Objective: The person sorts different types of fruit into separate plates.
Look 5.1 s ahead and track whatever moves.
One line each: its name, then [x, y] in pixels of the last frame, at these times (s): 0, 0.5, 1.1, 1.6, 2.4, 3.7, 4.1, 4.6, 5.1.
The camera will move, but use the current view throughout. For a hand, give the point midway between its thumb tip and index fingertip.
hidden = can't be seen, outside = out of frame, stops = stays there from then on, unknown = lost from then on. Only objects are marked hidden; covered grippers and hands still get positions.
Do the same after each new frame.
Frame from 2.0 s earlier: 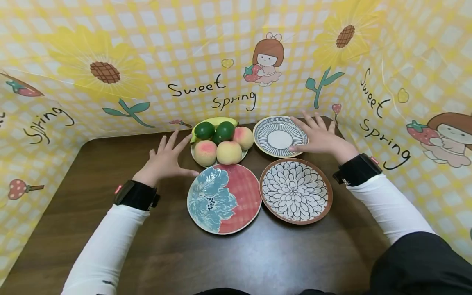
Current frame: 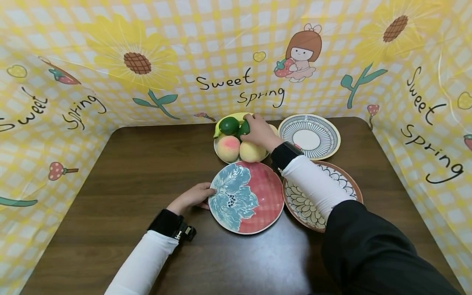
green avocado: [245, 128] [243, 125] [254, 155] [261, 184] [259, 185] [262, 182] stops
right hand: [235, 127] [232, 125] [240, 156] [248, 186] [242, 188] [217, 131] [212, 125] [213, 126] [217, 121]

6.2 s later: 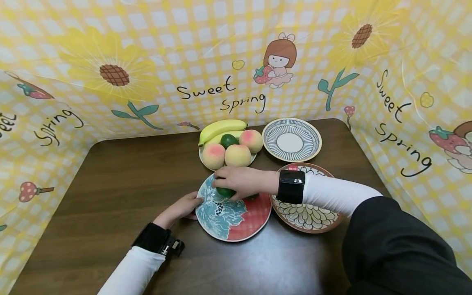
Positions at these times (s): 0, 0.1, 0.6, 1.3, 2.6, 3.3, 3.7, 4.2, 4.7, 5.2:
right hand: [214, 194] [214, 196] [215, 201] [214, 200] [213, 137] [216, 144] [217, 143] [211, 140] stops

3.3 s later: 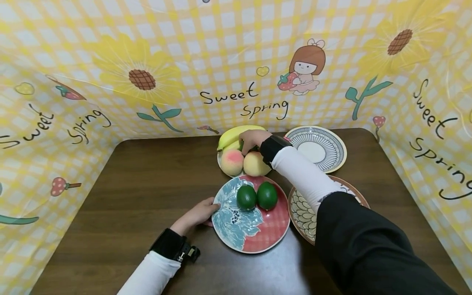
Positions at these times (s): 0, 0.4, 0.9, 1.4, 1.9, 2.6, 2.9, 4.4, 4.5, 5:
green avocado: [253, 149] [252, 149] [242, 143] [242, 142] [243, 141] [243, 176] [248, 203] [252, 224] stops
right hand: [235, 149] [236, 148] [230, 145] [231, 143] [231, 143] [230, 179] [237, 206] [246, 221] [256, 213] [344, 201]

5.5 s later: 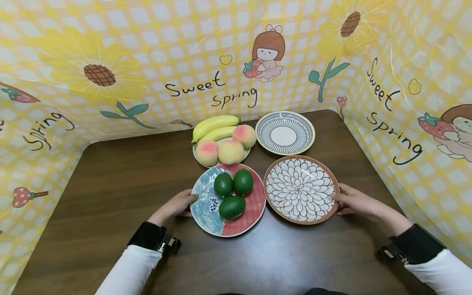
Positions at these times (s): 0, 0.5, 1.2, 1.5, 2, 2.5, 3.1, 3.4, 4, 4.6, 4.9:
pink and yellow peach: [207, 152] [207, 152] [208, 152] [211, 152] [212, 153] [210, 152] [204, 145] [219, 138] [289, 142] [314, 166] [320, 176]
left hand: [193, 194] [183, 190] [202, 149] [209, 147] [211, 151] [208, 149] [202, 143] [218, 135] [287, 141] [312, 165] [318, 173]

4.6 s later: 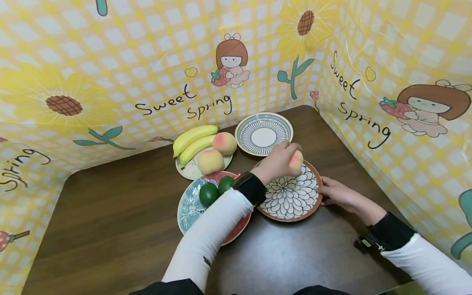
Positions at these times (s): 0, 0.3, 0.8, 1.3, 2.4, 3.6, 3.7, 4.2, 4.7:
pink and yellow peach: [294, 162] [303, 171] [304, 175] [305, 174] [298, 174] stops
pink and yellow peach: [210, 161] [210, 161] [210, 161] [210, 161] [210, 161] [208, 162] [207, 161] [209, 153] [236, 159]
left hand: [292, 162] [300, 169] [302, 173] [304, 170] [201, 144] [210, 157] [208, 159] [211, 153] [237, 157]

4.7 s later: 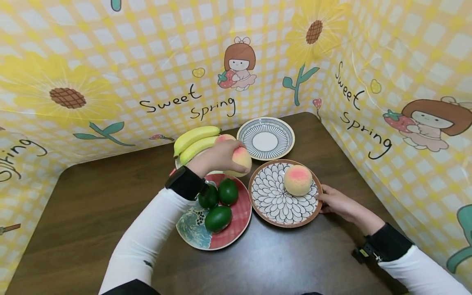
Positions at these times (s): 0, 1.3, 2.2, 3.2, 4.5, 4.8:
pink and yellow peach: [238, 162] [288, 204] stops
left hand: [239, 160] [286, 202] [289, 205] [247, 135] [226, 143] [226, 143]

